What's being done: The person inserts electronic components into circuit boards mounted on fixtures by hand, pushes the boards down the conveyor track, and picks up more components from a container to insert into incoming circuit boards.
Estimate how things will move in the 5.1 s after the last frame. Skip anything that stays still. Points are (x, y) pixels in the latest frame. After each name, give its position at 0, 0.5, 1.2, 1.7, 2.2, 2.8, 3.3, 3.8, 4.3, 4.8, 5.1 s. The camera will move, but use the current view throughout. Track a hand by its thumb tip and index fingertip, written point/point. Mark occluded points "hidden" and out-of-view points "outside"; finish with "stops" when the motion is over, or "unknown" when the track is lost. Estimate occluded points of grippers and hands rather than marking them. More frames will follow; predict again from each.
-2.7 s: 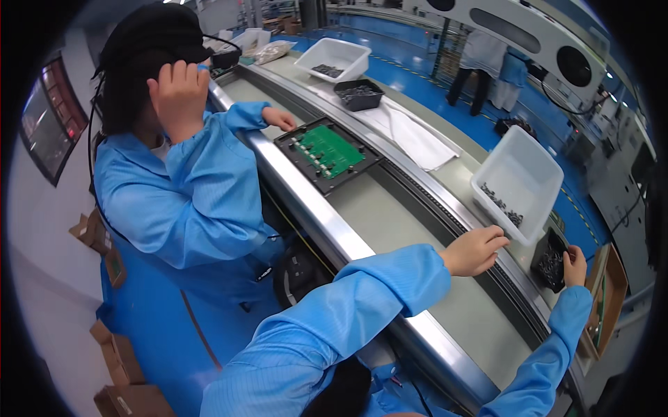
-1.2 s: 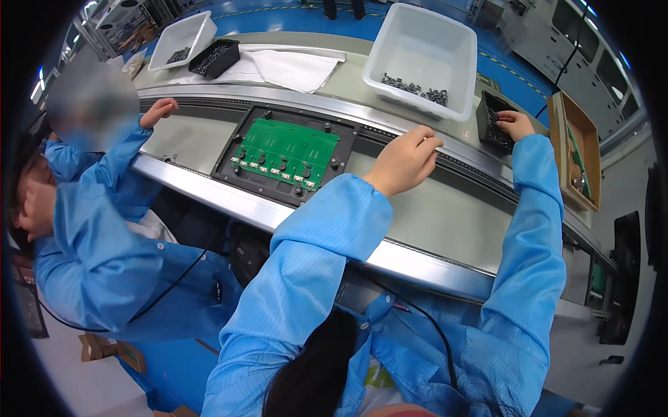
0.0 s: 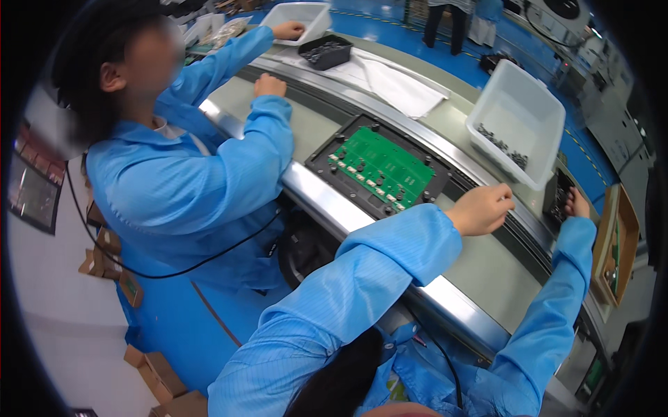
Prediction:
handful of small black capacitors: (567, 202) (563, 220) (510, 270) (484, 242) (444, 201) (434, 199) (436, 204) (469, 217) (466, 213) stops
small black capacitor: hidden hidden hidden hidden hidden hidden (425, 195) (383, 180) (385, 173) (411, 205) (410, 203)
left hand: (502, 211)/(508, 207) (501, 213)/(508, 209) (429, 241)/(430, 230) (432, 246)/(424, 237) (406, 191)/(409, 180) (413, 191)/(421, 181) (411, 187)/(412, 180) (369, 180)/(370, 173) (377, 177)/(381, 170) (404, 199)/(409, 197) (405, 200)/(409, 198)
right hand: (570, 187)/(569, 188) (571, 205)/(570, 213) (514, 254)/(508, 260) (499, 223)/(480, 219) (468, 183)/(440, 172) (457, 182)/(424, 173) (455, 189)/(431, 182) (474, 203)/(470, 205) (474, 202)/(469, 202) (474, 199)/(469, 196) (474, 197)/(467, 195)

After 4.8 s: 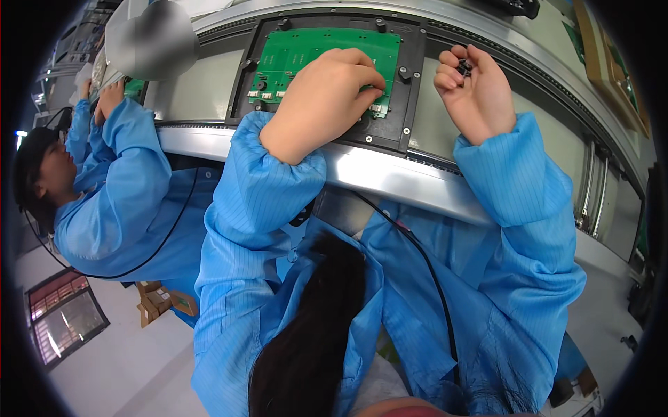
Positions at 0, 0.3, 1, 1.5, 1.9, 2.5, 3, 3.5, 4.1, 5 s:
handful of small black capacitors: (463, 68) (461, 65) (459, 64) (457, 62) (454, 60) (449, 56) (444, 53) (438, 51) (421, 43) (418, 37)
small black capacitor: hidden hidden hidden hidden hidden (437, 58) (361, 73) (362, 78) (351, 73) (359, 76)
left hand: (369, 88)/(374, 82) (370, 89)/(375, 83) (380, 87)/(384, 84) (388, 89)/(392, 83) (427, 80)/(438, 71) (415, 84)/(427, 77) (348, 77)/(354, 71) (346, 79)/(353, 72) (337, 72)/(342, 68) (346, 74)/(349, 69)
right hand: (464, 48)/(455, 48) (463, 45)/(452, 46) (463, 41)/(450, 41) (466, 37)/(446, 36) (457, 33)/(414, 32) (438, 35)/(400, 39) (469, 23)/(420, 20) (462, 22)/(412, 20) (444, 9)/(394, 13) (439, 0)/(386, 5)

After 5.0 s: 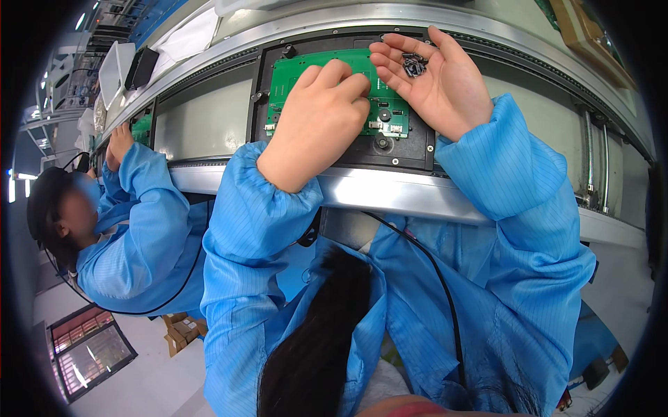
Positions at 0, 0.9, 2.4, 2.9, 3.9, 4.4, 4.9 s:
small black capacitor: (367, 109) hidden (390, 109) stops
small black capacitor: hidden (380, 70) (343, 85) (352, 102) (356, 103) (359, 107) (364, 107)
left hand: (356, 109)/(358, 104) (372, 83)/(378, 68) (333, 94)/(334, 87) (340, 105)/(343, 100) (343, 106)/(346, 100) (349, 108)/(353, 103) (346, 93)/(352, 77)
right hand: (426, 26)/(380, 38) (436, 28)/(381, 39) (440, 23)/(383, 35) unknown

